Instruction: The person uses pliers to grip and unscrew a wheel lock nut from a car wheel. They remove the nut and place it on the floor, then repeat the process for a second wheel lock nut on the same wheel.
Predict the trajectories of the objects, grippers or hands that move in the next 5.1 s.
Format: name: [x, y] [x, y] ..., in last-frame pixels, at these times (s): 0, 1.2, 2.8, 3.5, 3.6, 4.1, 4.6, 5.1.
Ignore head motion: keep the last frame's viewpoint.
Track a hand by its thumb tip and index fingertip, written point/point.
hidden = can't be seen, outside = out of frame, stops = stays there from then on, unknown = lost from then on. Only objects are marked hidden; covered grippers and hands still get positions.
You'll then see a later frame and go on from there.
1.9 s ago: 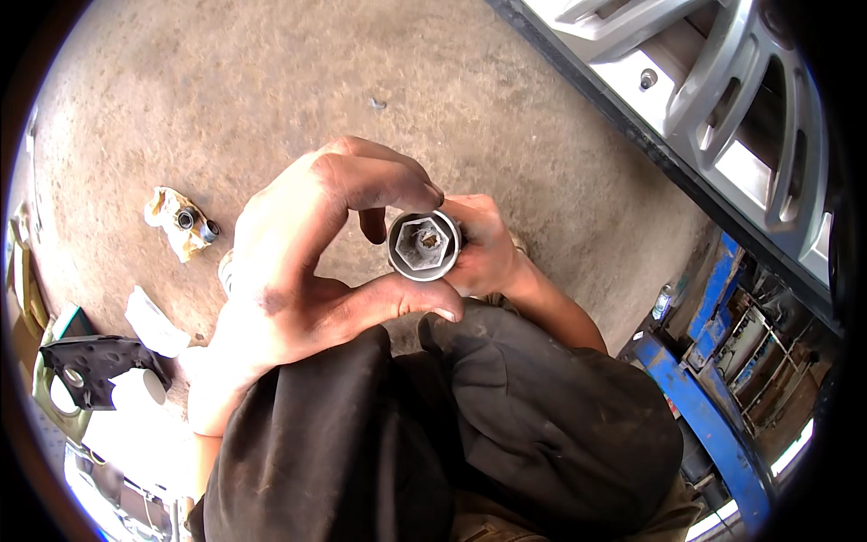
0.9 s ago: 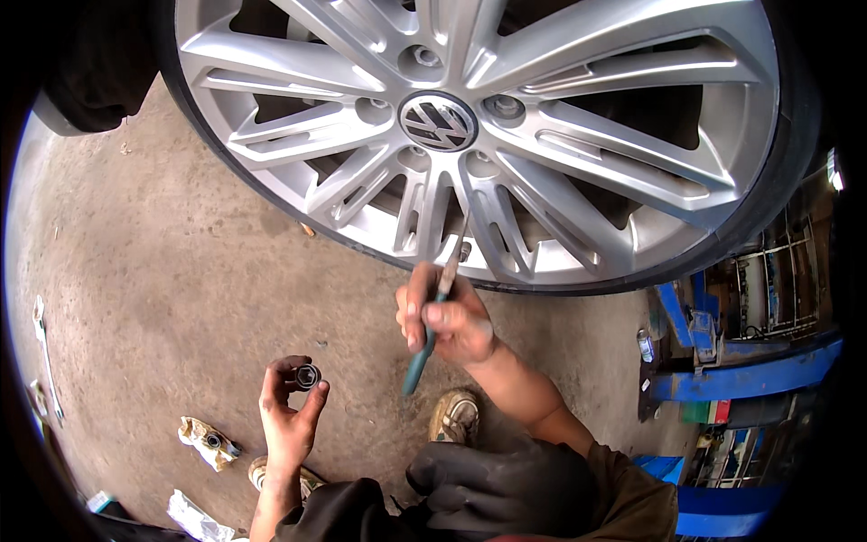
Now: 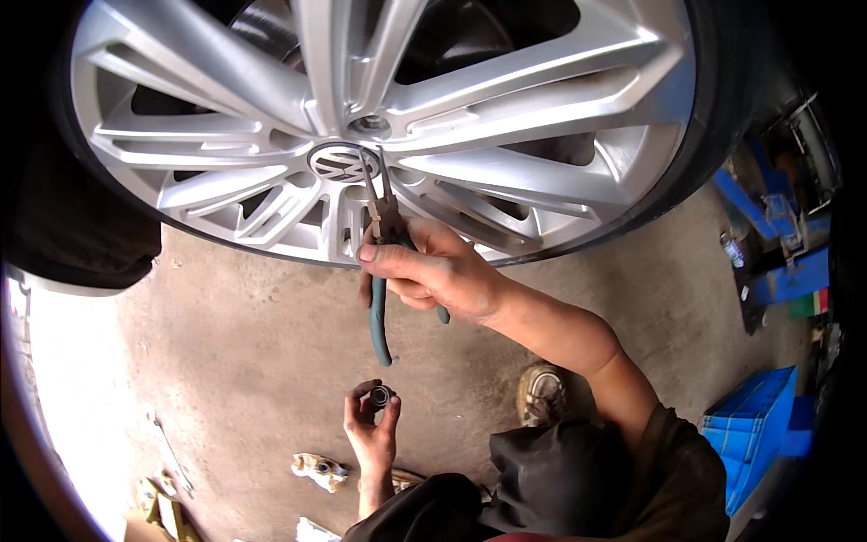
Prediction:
green-handled needle-nose pliers: [390, 241] [416, 234] [418, 273] [439, 277] [442, 277] [438, 385] [459, 354] [449, 364]
black wheel nut cap with hex interior: [379, 397] [314, 367] [388, 411] [405, 404] [404, 404] [347, 395] [367, 384] [387, 382]
left hand: [397, 401]/[377, 384] [343, 380]/[305, 344] [443, 425]/[300, 367] [450, 418]/[337, 372] [446, 415]/[339, 373] [330, 445]/[325, 357] [380, 411]/[342, 354] [420, 407]/[349, 361]
right hand: [366, 257]/[374, 276] [419, 196]/[398, 239] [386, 194]/[347, 216] [407, 198]/[362, 214] [409, 198]/[365, 216] [451, 391]/[436, 375] [472, 363]/[457, 335] [467, 375]/[448, 341]

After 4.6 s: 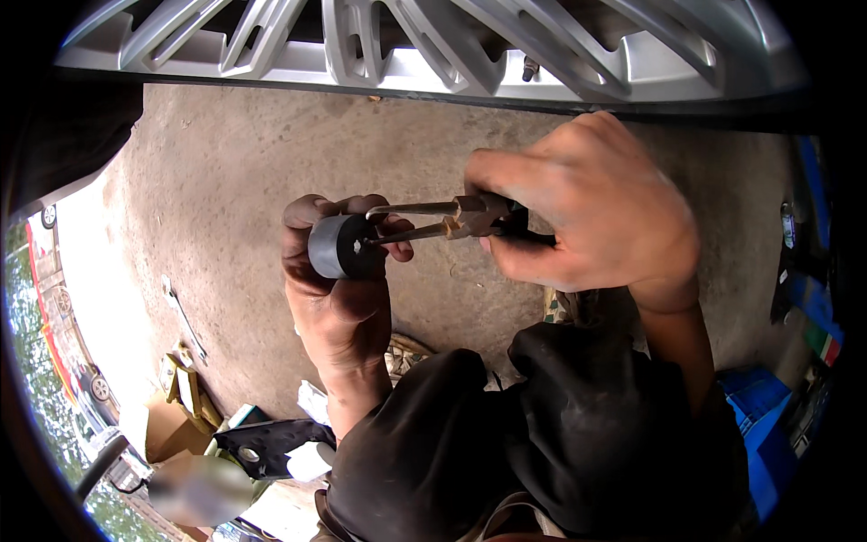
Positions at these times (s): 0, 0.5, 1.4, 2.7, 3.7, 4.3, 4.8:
green-handled needle-nose pliers: [493, 215] [477, 227] [451, 219] [444, 239] [447, 244] [502, 242] [512, 235]
black wheel nut cap with hex interior: [345, 247] [375, 246] [353, 220] [335, 235] [350, 249] [390, 270] [438, 268]
left hand: [351, 296]/[323, 199] [417, 295]/[329, 210] [372, 251]/[331, 196] [270, 282]/[329, 189] [272, 240]/[344, 236] [321, 218]/[383, 261] [489, 304]/[390, 233]
right hand: [510, 233]/[495, 186] [499, 247]/[481, 194] [454, 244]/[461, 205] [448, 270]/[459, 226] [457, 265]/[457, 224] [523, 258]/[500, 221] [502, 284]/[490, 250]

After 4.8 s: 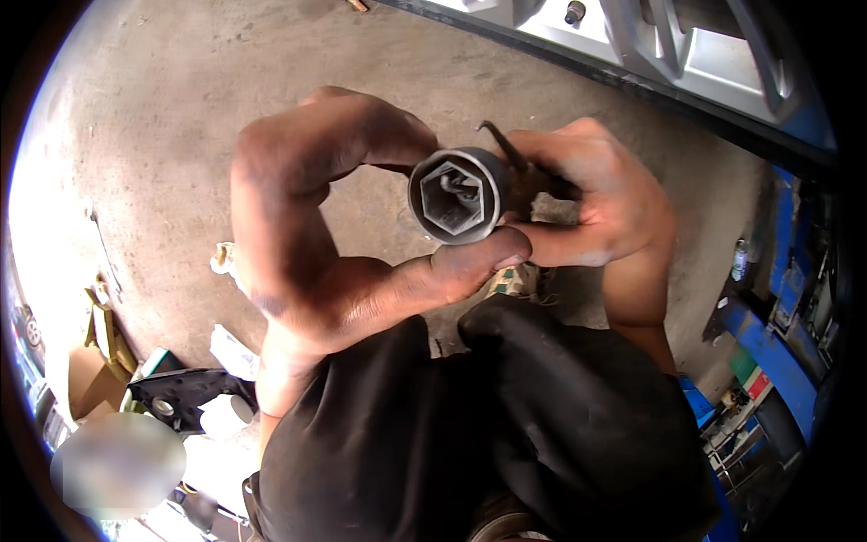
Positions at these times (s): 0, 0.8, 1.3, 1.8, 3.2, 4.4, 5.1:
green-handled needle-nose pliers: [534, 180] [489, 181] [476, 197] [463, 186] [527, 155] [490, 144] hidden
black wheel nut cap with hex interior: [458, 195] [378, 110] [365, 107] [354, 65] [478, 176] [247, 89] [296, 161]
left hand: [518, 268]/[391, 119] [456, 171]/[376, 110] [457, 171]/[376, 103] [444, 148]/[375, 81] [497, 221]/[466, 125] [291, 102]/[271, 93] [312, 174]/[297, 153]
right hand: [508, 241]/[497, 193] [461, 235]/[458, 197] [447, 239]/[426, 200] [434, 228]/[415, 194] [467, 211]/[451, 152] [458, 186]/[449, 167] unknown

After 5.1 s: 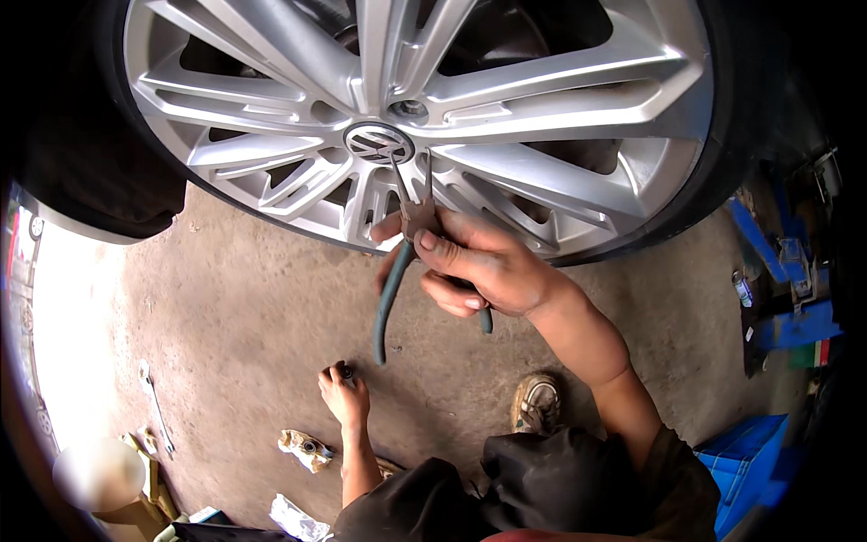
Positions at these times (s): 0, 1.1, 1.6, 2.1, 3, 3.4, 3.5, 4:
green-handled needle-nose pliers: [423, 238] [427, 191] [425, 180] [415, 169] [422, 176] stops
left hand: [354, 380]/[341, 365] [379, 238]/[409, 243] [408, 230]/[456, 270] [394, 207]/[434, 232] [387, 232]/[441, 204] [388, 225]/[433, 199] [387, 231]/[430, 212] [394, 231]/[438, 225]
right hand: [423, 237]/[380, 245] [462, 214]/[415, 208] [456, 202]/[401, 218] [447, 176]/[404, 208] [400, 196]/[386, 210] [414, 181]/[393, 223] [408, 181]/[382, 219] [401, 176]/[392, 231]

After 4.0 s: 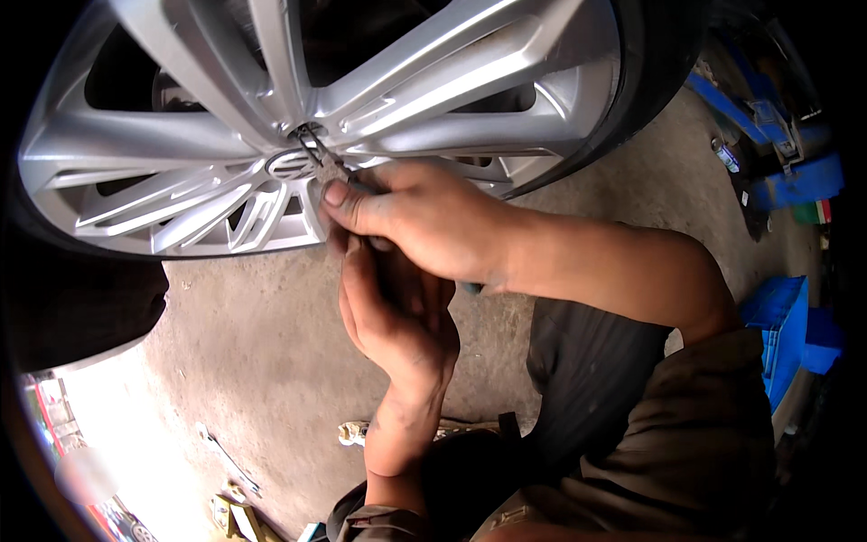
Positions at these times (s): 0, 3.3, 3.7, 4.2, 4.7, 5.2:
green-handled needle-nose pliers: [343, 184] [374, 191] [371, 198] [438, 257] [373, 207] [357, 200]
right hand: [323, 199]/[338, 247] [335, 154]/[346, 197] [333, 173]/[357, 207] [402, 286]/[427, 278] [346, 204]/[335, 226] [323, 179]/[311, 209]

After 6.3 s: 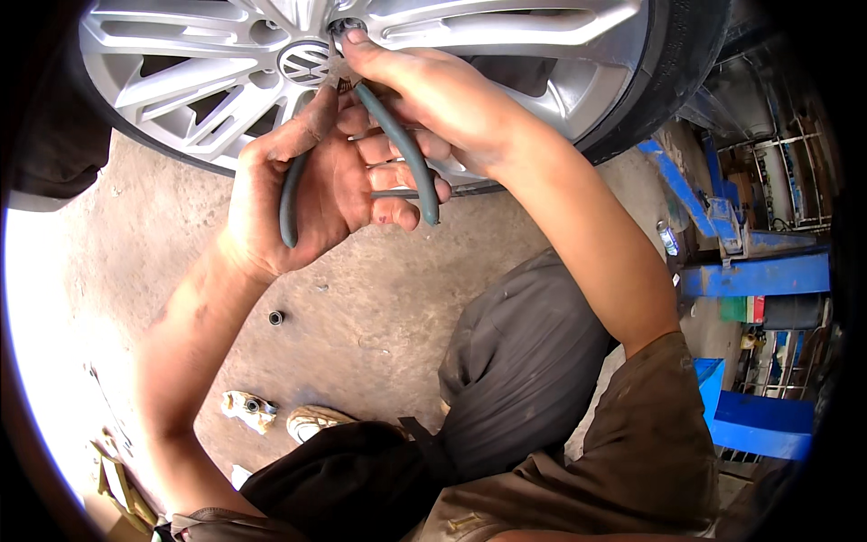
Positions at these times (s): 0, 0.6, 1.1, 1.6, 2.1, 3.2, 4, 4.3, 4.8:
green-handled needle-nose pliers: [347, 95] [367, 93] [361, 100] [346, 114] [369, 88] [377, 89] [410, 89] [398, 94] [390, 87]
left hand: [318, 76]/[413, 115] [361, 65]/[428, 95] [349, 83]/[412, 130] [346, 98]/[368, 159] [338, 67]/[413, 88] [365, 47]/[430, 95] [417, 39]/[410, 110] [412, 50]/[401, 115] [358, 44]/[424, 93]
right hand: [348, 45]/[339, 110] [409, 80]/[379, 98] [387, 104]/[377, 147] [368, 111]/[357, 162] [395, 97]/[348, 125] [410, 98]/[373, 116] [525, 53]/[428, 113] [519, 57]/[444, 128] [470, 122]/[410, 153]

